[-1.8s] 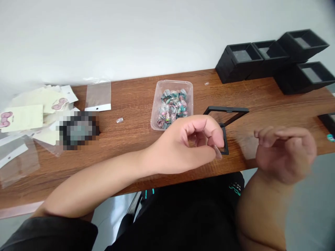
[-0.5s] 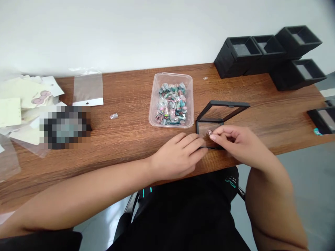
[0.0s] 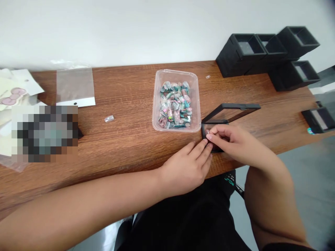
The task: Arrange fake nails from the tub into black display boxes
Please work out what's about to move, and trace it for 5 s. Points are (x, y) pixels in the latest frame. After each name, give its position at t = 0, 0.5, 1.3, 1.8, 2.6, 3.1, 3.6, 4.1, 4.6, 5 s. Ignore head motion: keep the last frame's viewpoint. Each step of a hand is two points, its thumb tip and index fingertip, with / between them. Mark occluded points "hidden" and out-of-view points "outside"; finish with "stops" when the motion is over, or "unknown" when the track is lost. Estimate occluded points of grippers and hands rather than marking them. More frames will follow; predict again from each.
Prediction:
black hinged display box: (222, 127) (222, 130) (217, 125) (208, 146) (210, 139) (208, 137) (210, 128) (219, 124) (221, 122) (220, 122)
shiny pink fake nail: hidden hidden hidden hidden hidden (179, 105) (222, 142) (219, 139) (214, 127) (217, 132)
right hand: (207, 136)/(212, 144) (207, 136)/(216, 143) (199, 133)/(211, 135) (189, 119)/(190, 123) (186, 111)/(184, 115) (187, 103)/(178, 104) (220, 134)/(220, 142) (227, 140)/(223, 139) (224, 128)/(213, 125) (215, 136)/(214, 124)

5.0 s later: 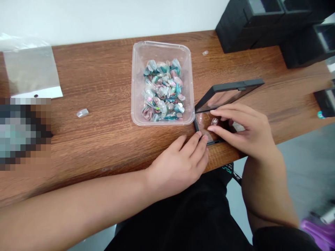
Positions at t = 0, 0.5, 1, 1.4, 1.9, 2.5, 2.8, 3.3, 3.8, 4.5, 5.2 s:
black hinged display box: (218, 112) (218, 113) (219, 113) (219, 113) (219, 112) (219, 111) (218, 112) (217, 111) (217, 110) (218, 109) (215, 105)
shiny pink fake nail: (214, 123) (214, 122) (214, 121) (211, 122) (205, 118) (204, 117) (203, 118) (204, 119) (209, 120) (211, 122) (205, 115)
left hand: (205, 166)/(207, 150) (205, 167)/(207, 151) (205, 166)/(207, 149) (205, 167)/(208, 150) (206, 166)/(207, 149) (205, 167)/(207, 150) (204, 166)/(207, 150) (204, 166)/(208, 148) (205, 166)/(208, 149) (205, 170)/(217, 142) (207, 169)/(211, 136)
right hand: (212, 128)/(211, 114) (215, 127)/(214, 126) (218, 121)/(218, 123) (214, 120)/(215, 123) (211, 120)/(210, 115) (208, 122)/(205, 118) (208, 123)/(206, 118) (213, 120)/(205, 116) (217, 123)/(210, 120) (216, 129)/(211, 118) (213, 122)/(210, 101)

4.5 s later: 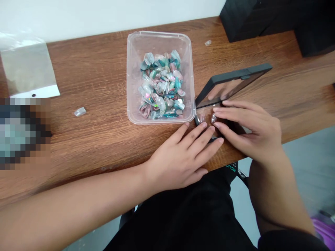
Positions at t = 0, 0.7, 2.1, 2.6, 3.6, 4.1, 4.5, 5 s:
black hinged display box: (221, 105) (218, 100) (217, 100) (217, 101) (220, 125) (217, 116) (218, 107) (218, 104)
shiny pink fake nail: (214, 119) (207, 111) (204, 109) (202, 111) hidden hidden (204, 113) (204, 113)
shiny pink fake nail: hidden hidden hidden hidden hidden (134, 106) (268, 129) (218, 114)
left hand: (206, 170)/(220, 140) (208, 169)/(213, 134) (208, 169)/(214, 136) stops
right hand: (219, 126)/(213, 115) (216, 119)/(212, 97) (210, 116)/(207, 110) (212, 117)/(209, 113) unknown

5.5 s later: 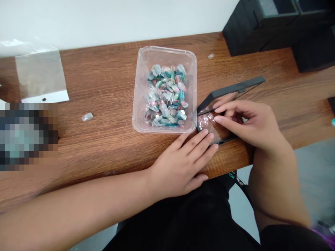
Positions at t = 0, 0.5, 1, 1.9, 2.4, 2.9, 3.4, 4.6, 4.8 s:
clear plastic tub of fake nails: (165, 91) (165, 91) (165, 91) (169, 94) (170, 96) (164, 91) stops
black hinged display box: (220, 113) (220, 114) (223, 113) (221, 136) (219, 135) (218, 131) (223, 124) (225, 118) (225, 118)
shiny pink fake nail: hidden hidden hidden hidden hidden (136, 99) hidden (224, 122) (224, 122)
right hand: (217, 120)/(217, 116) (216, 122)/(216, 123) (203, 145)/(197, 140) unknown

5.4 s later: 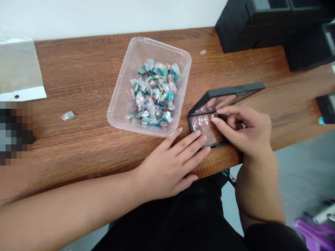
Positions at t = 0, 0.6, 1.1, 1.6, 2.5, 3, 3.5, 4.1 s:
black hinged display box: (215, 117) (214, 117) (214, 117) (214, 118) (214, 118) (215, 119) (211, 122) (212, 124)

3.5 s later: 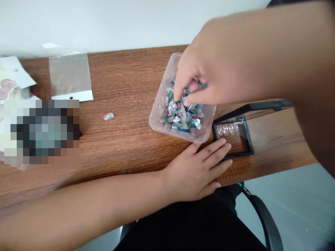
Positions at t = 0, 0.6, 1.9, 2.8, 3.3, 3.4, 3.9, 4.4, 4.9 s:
shiny pink fake nail: hidden hidden hidden (248, 125) (246, 125) (246, 125) (245, 125) (244, 126) (242, 126)

